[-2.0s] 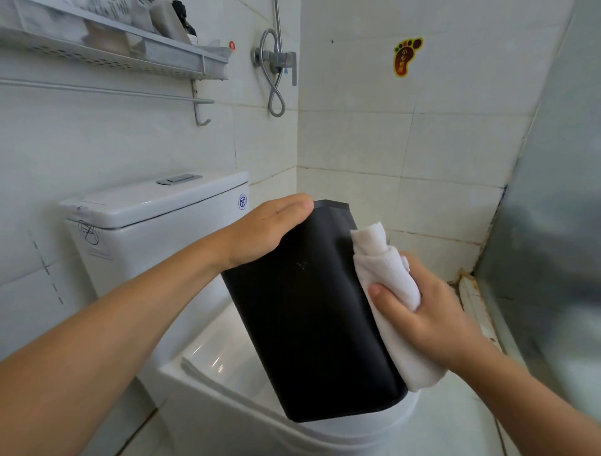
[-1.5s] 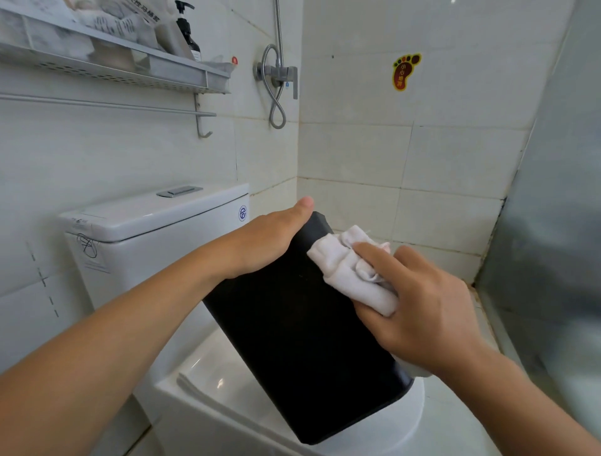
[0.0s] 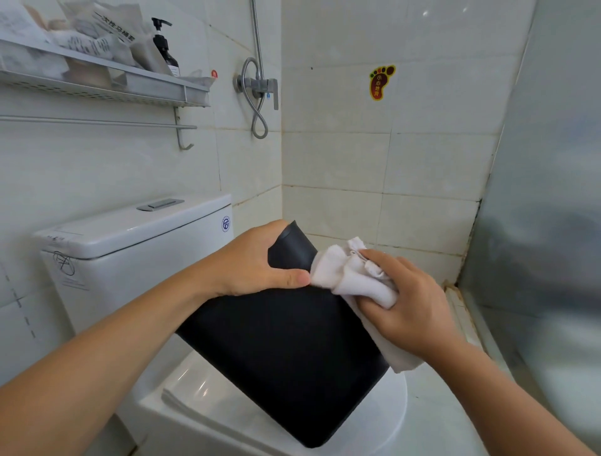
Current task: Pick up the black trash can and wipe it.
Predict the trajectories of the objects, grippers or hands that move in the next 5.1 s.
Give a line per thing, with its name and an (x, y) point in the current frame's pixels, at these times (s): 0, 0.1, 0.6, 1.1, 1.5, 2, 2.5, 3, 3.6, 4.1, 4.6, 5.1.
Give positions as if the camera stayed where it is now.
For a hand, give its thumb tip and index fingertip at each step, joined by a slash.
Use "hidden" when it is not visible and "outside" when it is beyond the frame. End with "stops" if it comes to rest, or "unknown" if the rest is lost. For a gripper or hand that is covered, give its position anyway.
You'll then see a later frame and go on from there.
black rectangular trash can: (286, 338) (288, 337) (281, 341) (301, 310) (298, 311) (287, 311) (290, 317) (281, 321) (298, 323) (295, 324) (298, 315) (304, 315)
white cloth: (359, 284) (375, 292) (357, 303) (365, 286) (329, 271) (331, 295) (317, 255) (321, 308) (325, 259) (305, 273) (325, 264) (351, 274)
left hand: (311, 274)/(298, 253) (305, 256)/(295, 251) (292, 238)/(279, 250) (296, 236)/(282, 245) (290, 234)/(273, 244) (282, 233)/(263, 241) (277, 233)/(280, 244) (281, 235)/(264, 245) (295, 233)/(284, 248) (290, 234)/(274, 245) (290, 236)/(273, 245) (285, 239)/(276, 251)
right hand: (359, 293)/(361, 252) (367, 290)/(364, 259) (355, 308)/(343, 277) (361, 281)/(362, 255) (324, 278)/(332, 241) (335, 317)/(329, 279) (311, 257)/(314, 227) (331, 339)/(326, 292) (318, 264)/(325, 235) (311, 297)/(311, 259) (325, 276)/(329, 252) (341, 262)/(351, 265)

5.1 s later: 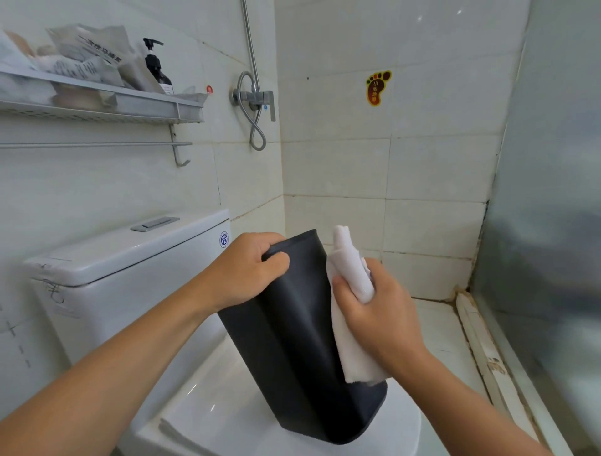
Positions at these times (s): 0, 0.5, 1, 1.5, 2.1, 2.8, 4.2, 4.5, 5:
black rectangular trash can: (302, 338) (297, 339) (301, 342) (286, 335) (282, 332) (285, 337) (290, 336) (286, 332) (276, 334)
white cloth: (351, 291) (338, 291) (334, 272) (337, 304) (321, 290) (323, 272) (326, 292) (346, 313) (361, 293)
left hand: (280, 257)/(270, 270) (286, 265)/(285, 263) (296, 273)/(292, 268) (289, 281)/(283, 266) (277, 282)/(270, 263) (287, 283)/(280, 258) (287, 286)/(278, 262) (254, 287)/(259, 264) (276, 277)/(254, 256)
right hand: (339, 278)/(351, 281) (326, 291)/(337, 280) (319, 270)/(326, 244) (334, 320)/(329, 288) (318, 307)/(315, 280) (314, 270)/(311, 256) (321, 296)/(319, 266) (332, 306)/(344, 310) (347, 282)/(352, 283)

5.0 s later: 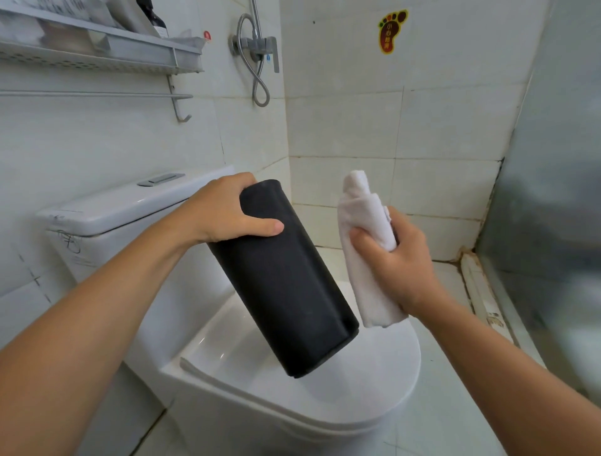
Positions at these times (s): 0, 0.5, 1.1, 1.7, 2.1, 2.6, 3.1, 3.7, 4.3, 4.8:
black rectangular trash can: (285, 280) (256, 265) (288, 289) (276, 288) (280, 285) (259, 273) (262, 277) (296, 311) (270, 310) (261, 302)
white cloth: (368, 240) (292, 278) (348, 218) (332, 265) (327, 254) (308, 291) (314, 273) (319, 233) (308, 247) (326, 292)
left hand: (284, 226)/(262, 206) (277, 222)/(250, 206) (290, 233)/(265, 210) (279, 233)/(256, 208) (291, 228)/(264, 207) (288, 225)/(262, 208) (292, 223)/(258, 210) (304, 245)/(291, 207) (264, 259)/(253, 229) (253, 252)/(246, 224)
right hand: (355, 230)/(360, 230) (311, 313)/(294, 267) (337, 213)/(346, 210) (312, 253)/(321, 233) (310, 262)/(330, 207) (309, 332)/(307, 273) (311, 305)/(312, 253) (310, 234)/(320, 185) (299, 238)/(305, 200) (314, 277)/(319, 255)

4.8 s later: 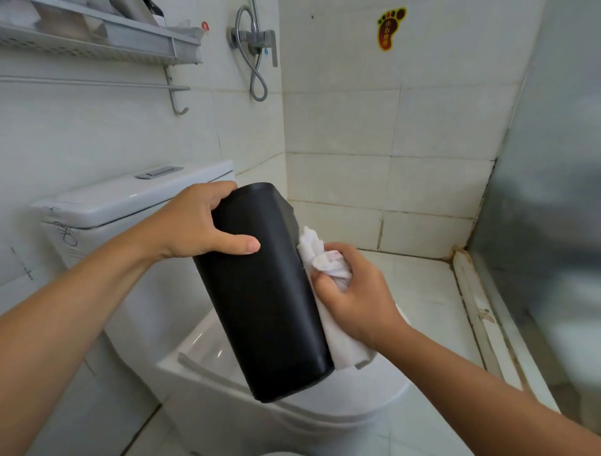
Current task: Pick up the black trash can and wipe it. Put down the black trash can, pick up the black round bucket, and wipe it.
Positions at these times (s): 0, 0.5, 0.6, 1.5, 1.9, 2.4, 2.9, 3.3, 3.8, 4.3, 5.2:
black rectangular trash can: (265, 296) (251, 269) (247, 266) (337, 325) (476, 446) outside outside outside outside outside outside
black round bucket with white rim: (280, 454) (280, 454) (280, 454) (280, 454) (280, 454) (280, 454) (280, 454) (280, 454) (280, 454) (280, 454) outside
white cloth: (329, 287) (291, 287) (293, 287) (426, 266) outside outside outside outside outside outside outside
left hand: (258, 245)/(250, 218) (278, 232)/(254, 213) (280, 230)/(251, 213) (362, 276)/(330, 231) (518, 388)/(456, 302) outside outside outside outside outside outside
right hand: (317, 271)/(321, 249) (298, 320)/(293, 261) (302, 322)/(296, 264) (410, 267)/(435, 217) outside outside (564, 447)/(587, 393) outside outside outside outside

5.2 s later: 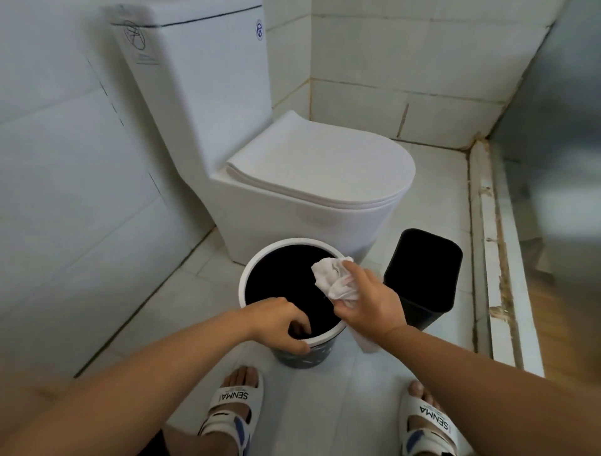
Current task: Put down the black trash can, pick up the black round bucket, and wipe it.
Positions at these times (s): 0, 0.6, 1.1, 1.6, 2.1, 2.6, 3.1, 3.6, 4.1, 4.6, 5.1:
black round bucket with white rim: (293, 296) (291, 296) (295, 321) (295, 191) (325, 32) (336, 37) (333, 31) (316, 38) (311, 45) (320, 43) (327, 43)
white cloth: (336, 284) (336, 284) (343, 249) (394, 26) outside (407, 28) (377, 23) (350, 42) (324, 44) (357, 15) (349, 1)
left hand: (309, 346)/(307, 334) (307, 345)/(298, 338) (306, 309)/(294, 310) (297, 138)/(266, 127) outside (339, 15)/(330, 18) (349, 3)/(332, 14) (340, 0)/(344, 3) outside outside outside/(323, 7)
right hand: (333, 301)/(344, 263) (332, 302)/(344, 264) (337, 264)/(351, 219) (382, 24)/outside outside (394, 26)/outside outside (336, 55)/(358, 18) (316, 64)/(329, 34) (343, 23)/outside (340, 16)/outside

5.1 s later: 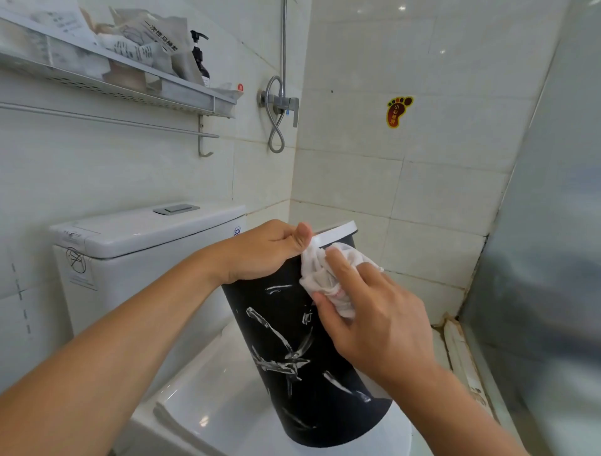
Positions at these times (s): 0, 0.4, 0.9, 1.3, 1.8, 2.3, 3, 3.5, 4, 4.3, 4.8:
black round bucket with white rim: (305, 337) (301, 334) (287, 327) (291, 327) (291, 329) (300, 326) (294, 325) (289, 322) (291, 318) (294, 320) (296, 315)
white cloth: (331, 277) (343, 274) (305, 306) (306, 320) (325, 302) (367, 291) (322, 320) (307, 322) (299, 317) (291, 322) (311, 376)
left hand: (319, 224)/(301, 259) (319, 246)/(316, 259) (304, 237)/(304, 247) (308, 239)/(298, 247) (303, 248)/(305, 250) (311, 246)/(306, 238) (308, 245)/(310, 240) (306, 242)/(302, 243) (310, 237)/(298, 237) (320, 239)/(308, 238) (316, 238)/(302, 240)
right hand: (321, 292)/(333, 255) (331, 271)/(346, 242) (303, 331)/(305, 293) (303, 352)/(305, 313) (317, 323)/(326, 283) (351, 287)/(370, 262) (319, 347)/(329, 304) (309, 352)/(309, 308) (300, 343)/(303, 308) (298, 349)/(298, 317) (318, 411)/(309, 359)

